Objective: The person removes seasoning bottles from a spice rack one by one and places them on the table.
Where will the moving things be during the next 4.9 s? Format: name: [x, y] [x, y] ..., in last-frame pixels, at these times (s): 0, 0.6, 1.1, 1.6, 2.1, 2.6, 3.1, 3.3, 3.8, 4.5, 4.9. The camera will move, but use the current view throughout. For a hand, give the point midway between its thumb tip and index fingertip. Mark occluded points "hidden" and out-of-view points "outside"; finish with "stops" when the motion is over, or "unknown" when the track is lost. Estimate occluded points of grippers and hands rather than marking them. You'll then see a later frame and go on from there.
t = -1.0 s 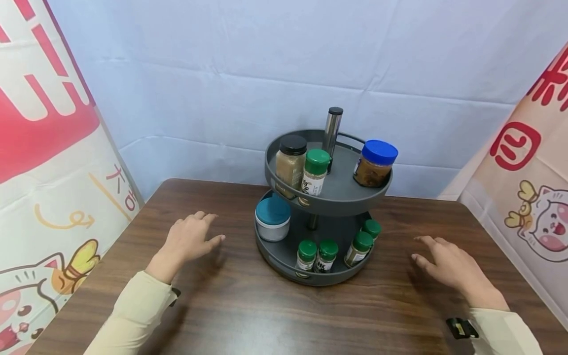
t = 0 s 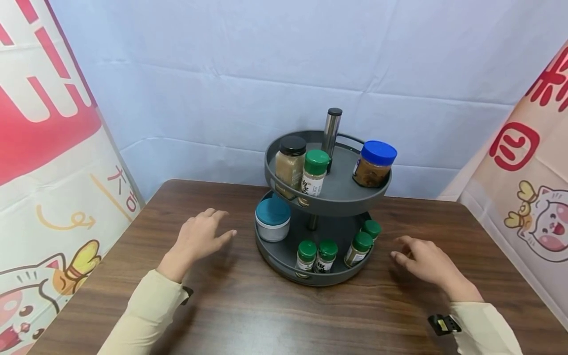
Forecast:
white seasoning jar with teal lid: [273, 219] [273, 219] [273, 219] [273, 219] [276, 219] [276, 219] [276, 219] [276, 219] [276, 218] [273, 215] [263, 214]
left hand: [238, 222] [251, 218] [262, 218] [272, 214] [285, 211] [289, 212] [292, 215] [292, 215] [291, 213] [288, 208] [279, 207]
right hand: [399, 247] [379, 247] [377, 250] stops

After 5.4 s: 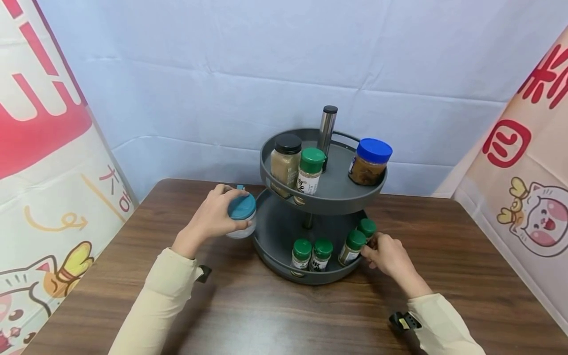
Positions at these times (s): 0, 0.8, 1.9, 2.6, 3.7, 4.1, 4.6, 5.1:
white seasoning jar with teal lid: [240, 214] [217, 222] [196, 224] [196, 224] [191, 222] stops
left hand: [256, 208] [232, 215] [209, 217] [209, 215] [236, 219] [260, 231] [285, 238] [307, 248]

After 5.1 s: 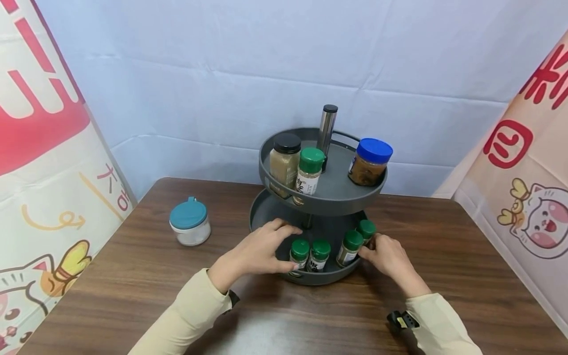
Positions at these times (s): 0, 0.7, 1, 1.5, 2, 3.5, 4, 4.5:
small green-capped spice bottle: [299, 254] [300, 256] [300, 255] [301, 250] [298, 250] [245, 225] [234, 223] [227, 222]
left hand: [306, 248] [314, 252] [314, 251] [315, 245] [312, 244] [254, 218] [244, 215] [240, 214]

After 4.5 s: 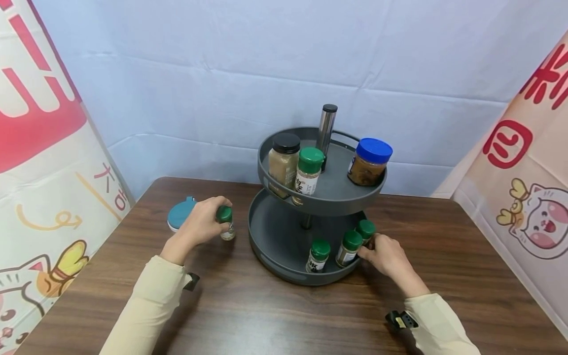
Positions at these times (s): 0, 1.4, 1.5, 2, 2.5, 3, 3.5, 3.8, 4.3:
left hand: [238, 214] [233, 211] [234, 211] [232, 214] [232, 217] [244, 223] [264, 228] [274, 234] [293, 244]

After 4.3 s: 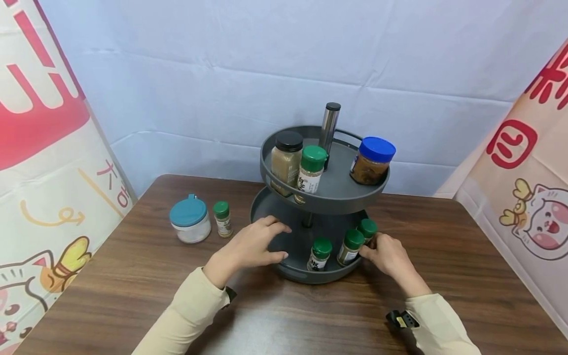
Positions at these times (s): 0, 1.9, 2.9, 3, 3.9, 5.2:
small green-capped spice bottle: [319, 255] hidden [321, 252] [321, 252] [281, 230] [238, 222]

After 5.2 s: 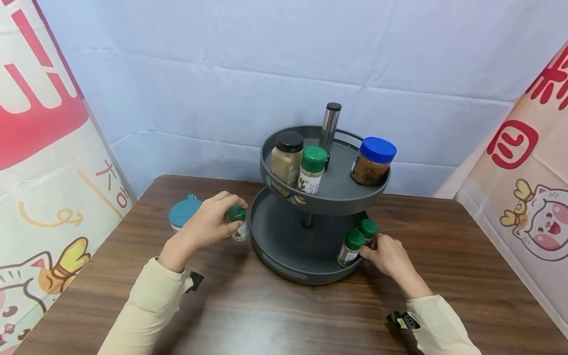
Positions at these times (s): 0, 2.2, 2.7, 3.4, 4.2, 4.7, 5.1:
left hand: [251, 216] [252, 210] [254, 210] [251, 217] [261, 235] [269, 235] [268, 232]

